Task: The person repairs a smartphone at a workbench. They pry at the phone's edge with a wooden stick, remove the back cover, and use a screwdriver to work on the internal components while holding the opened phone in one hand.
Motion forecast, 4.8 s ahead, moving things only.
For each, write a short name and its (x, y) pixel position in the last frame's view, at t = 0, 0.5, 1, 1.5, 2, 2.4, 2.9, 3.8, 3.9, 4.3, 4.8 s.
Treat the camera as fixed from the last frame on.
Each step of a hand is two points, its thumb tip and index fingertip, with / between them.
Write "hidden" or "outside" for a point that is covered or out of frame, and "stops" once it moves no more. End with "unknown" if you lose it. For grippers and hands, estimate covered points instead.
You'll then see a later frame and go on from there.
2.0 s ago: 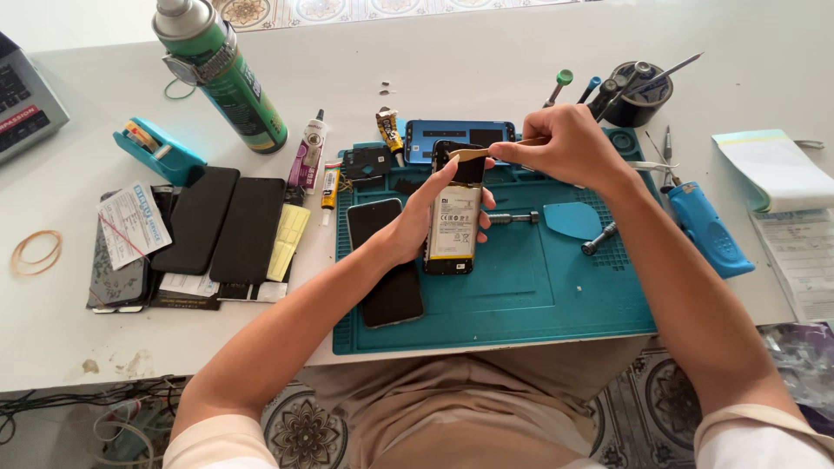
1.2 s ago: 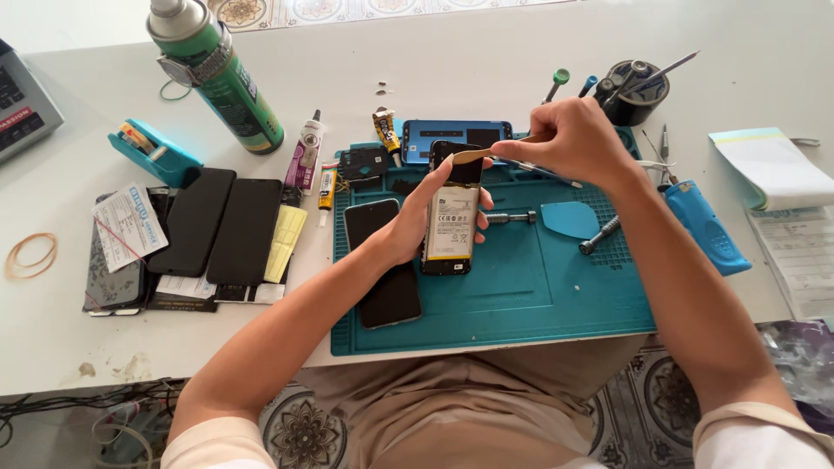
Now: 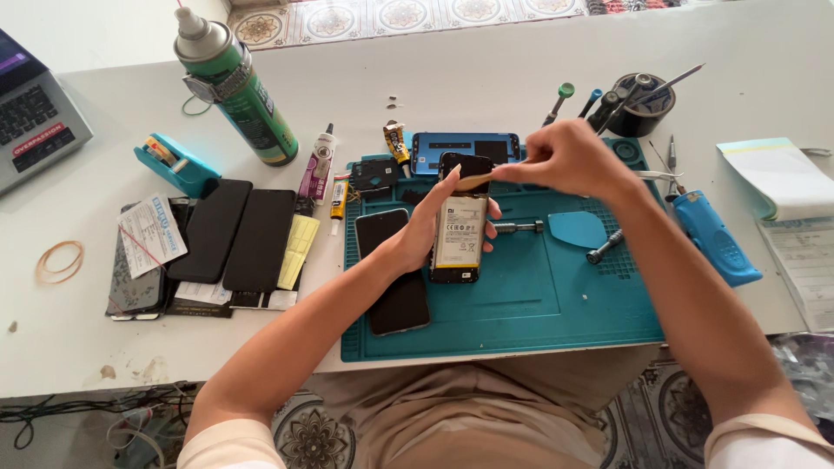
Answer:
opened smartphone with white battery: (460, 221) (469, 213) (410, 231) (397, 259) (404, 225) (448, 218) (471, 214) (470, 221) stops
wooden toothbrush: (511, 171) (523, 156) (480, 162) (481, 177) (455, 175) (489, 181) (504, 184) (483, 173) (492, 173) (497, 187) (497, 185)
left hand: (446, 174)/(494, 187) (464, 161)/(510, 175) (399, 175)/(459, 186) (379, 200)/(450, 206) (399, 178)/(445, 188) (442, 171)/(481, 196) (466, 171)/(504, 199) (463, 176)/(501, 195) (461, 178)/(501, 186) (457, 185)/(494, 205) (459, 182)/(495, 202)
right hand: (492, 180)/(542, 179) (513, 163)/(563, 162) (472, 173)/(528, 173) (463, 186)/(530, 187) (440, 181)/(488, 180) (471, 185)/(519, 184) (490, 190)/(533, 187) (485, 172)/(514, 184) (487, 168)/(518, 182) (479, 189)/(520, 193) (481, 186)/(518, 192)

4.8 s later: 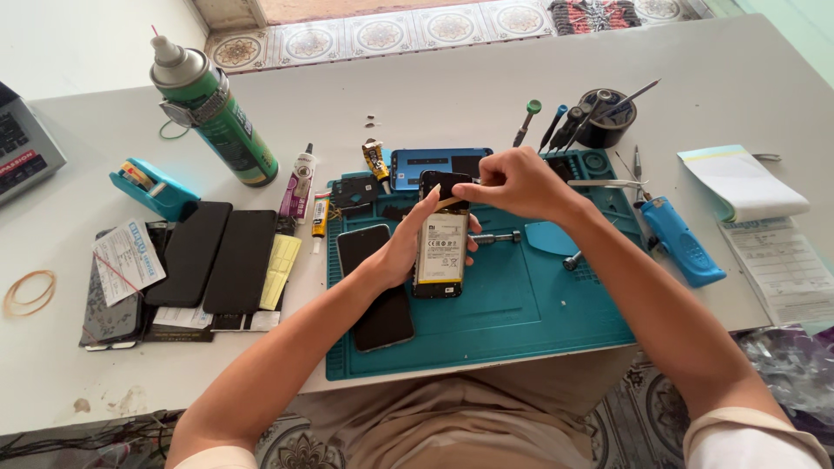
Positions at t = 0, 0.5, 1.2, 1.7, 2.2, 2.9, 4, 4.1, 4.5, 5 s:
wooden toothbrush: (474, 190) (478, 185) (480, 202) (471, 242) (465, 256) (476, 208) (470, 207) (476, 191) (483, 189) (486, 190)
left hand: (432, 188)/(474, 209) (436, 185)/(476, 204) (437, 188)/(483, 201) (434, 193)/(479, 200) (435, 191)/(480, 214) (436, 193)/(480, 205) (437, 193)/(478, 223) (438, 194)/(480, 227) (439, 190)/(480, 217) (439, 192)/(479, 203)
right hand: (457, 191)/(498, 196) (464, 186)/(505, 189) (475, 201)/(516, 190) (470, 242)/(502, 218) (469, 254)/(497, 224) (478, 213)/(511, 190) (468, 209)/(496, 187) (473, 194)/(505, 175) (474, 193)/(510, 184) (481, 191)/(515, 179)

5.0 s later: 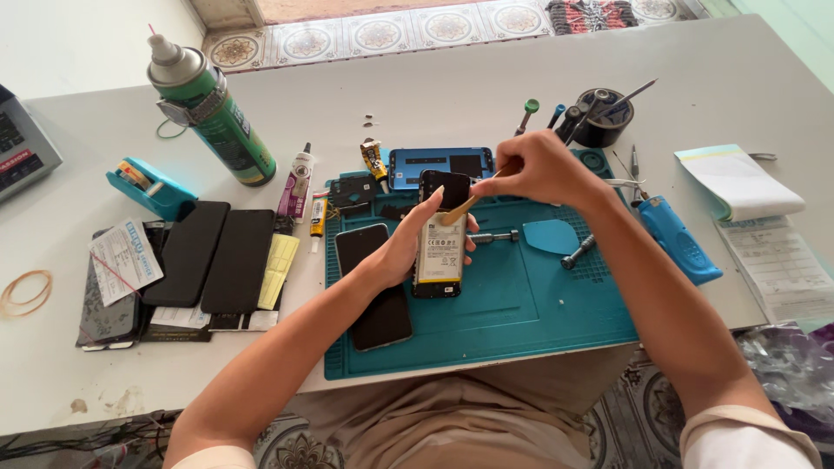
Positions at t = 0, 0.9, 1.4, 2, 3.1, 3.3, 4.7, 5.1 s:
wooden toothbrush: (481, 193) (479, 188) (476, 192) (464, 205) (492, 176) (479, 184) (474, 199) (466, 210)
right hand: (476, 194)/(509, 183) (474, 188)/(503, 174) (471, 192)/(502, 180) (462, 204)/(488, 191) (483, 178)/(512, 165) (473, 187)/(504, 176) (471, 199)/(505, 188) (464, 211)/(497, 198)

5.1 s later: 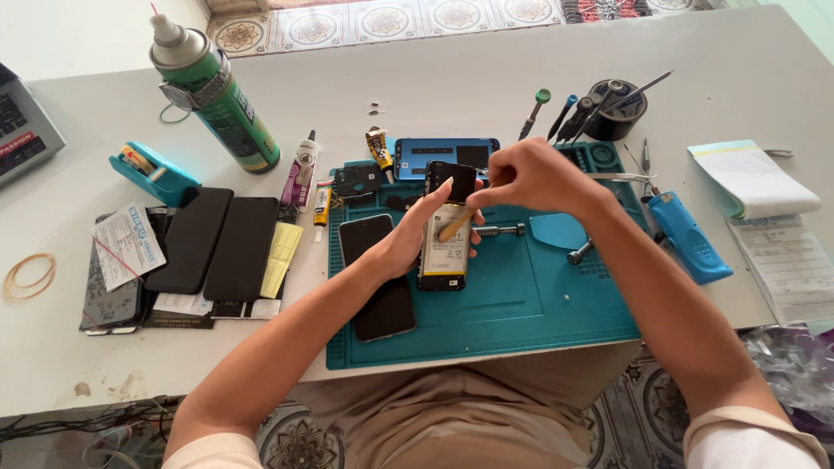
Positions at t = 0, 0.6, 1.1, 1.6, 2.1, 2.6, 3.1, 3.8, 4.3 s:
opened smartphone with white battery: (446, 228) (445, 229) (444, 227) (444, 228) (444, 229) (445, 229) (446, 228) (445, 227) (437, 213)
wooden toothbrush: (476, 205) (496, 182) (494, 184) (491, 194) (495, 184) (489, 169) (491, 168) (486, 168) (497, 149)
left hand: (442, 187)/(481, 194) (441, 185)/(480, 187) (442, 187)/(480, 185) (442, 188)/(480, 192) (443, 187)/(482, 186) (445, 186)/(482, 190) (446, 185)/(482, 191) (441, 178)/(482, 193) (384, 156)/(467, 161)
right hand: (473, 205)/(507, 193) (491, 185)/(521, 165) (491, 188)/(519, 167) (489, 197)/(519, 176) (493, 185)/(521, 165) (481, 171)/(511, 159) (484, 170)/(515, 159) (480, 172)/(507, 162) (492, 157)/(527, 148)

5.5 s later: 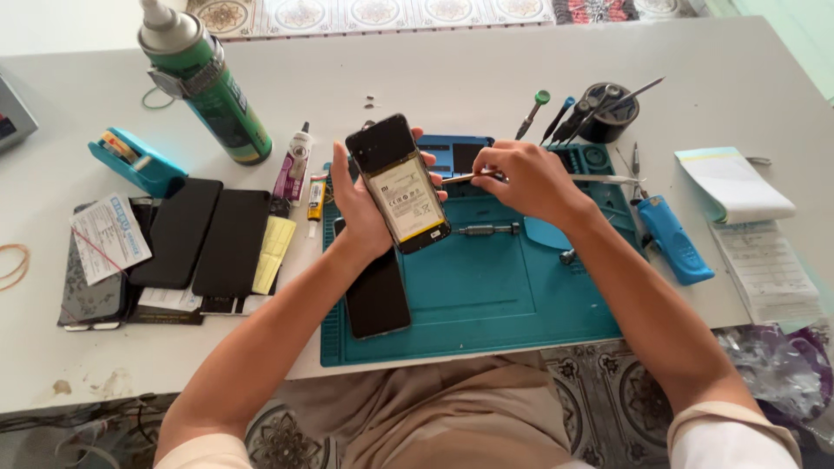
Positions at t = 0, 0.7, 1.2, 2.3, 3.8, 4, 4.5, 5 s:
opened smartphone with white battery: (399, 185) (362, 163) (361, 163) (378, 180) (401, 204) (401, 210) (410, 191) (422, 184)
wooden toothbrush: (485, 175) (466, 198) (470, 207) stops
blue phone back cover: (446, 155) (449, 164) (456, 174) (483, 117) (432, 201) (429, 219) (422, 190) (433, 177)
left hand: (331, 143)/(416, 129) (286, 129)/(368, 115) (284, 123)/(372, 110) (337, 125)/(390, 134) (367, 144)/(434, 157) (364, 147)/(422, 168) (361, 141)/(410, 165) (392, 150)/(408, 146)
right hand: (476, 181)/(481, 174) (464, 196)/(469, 182) (471, 175)/(479, 133) (539, 102)/(545, 101) (454, 185)/(459, 158) (440, 201)/(435, 190) (426, 247)/(418, 168) (434, 235)/(429, 154)

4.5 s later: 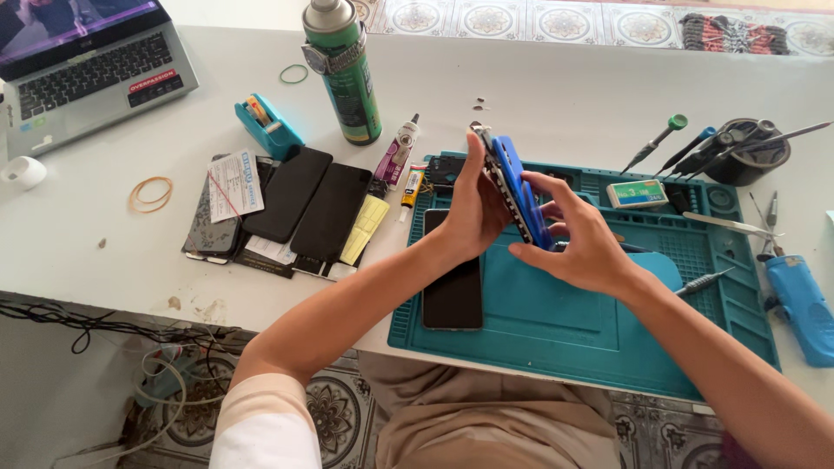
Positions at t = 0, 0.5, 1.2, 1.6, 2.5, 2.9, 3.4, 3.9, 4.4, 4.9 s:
opened smartphone with white battery: (507, 193) (521, 188) (532, 188) (533, 187) (534, 193) (525, 175) (545, 168) (562, 176) (566, 185) (568, 171)
blue phone back cover: (524, 193) (536, 182) (540, 183) (541, 183) (546, 186) (534, 155) (552, 148) (570, 150) (569, 155) (624, 136)
left hand: (470, 136)/(511, 167) (498, 149)/(512, 149) (514, 165)/(514, 130) (521, 167)/(519, 132) (532, 167)/(521, 136) (483, 127)/(483, 120) (500, 125)/(508, 115) (508, 135)/(516, 127) (533, 164)/(536, 154) (528, 160)/(539, 166)
right hand: (512, 252)/(521, 171) (523, 241)/(536, 159) (527, 238)/(540, 161) (531, 242)/(543, 159) (545, 223)/(538, 174) (548, 206)/(549, 175) (581, 182)/(580, 185) (615, 174)/(608, 187) (617, 159)/(624, 186) (609, 162)/(591, 168)

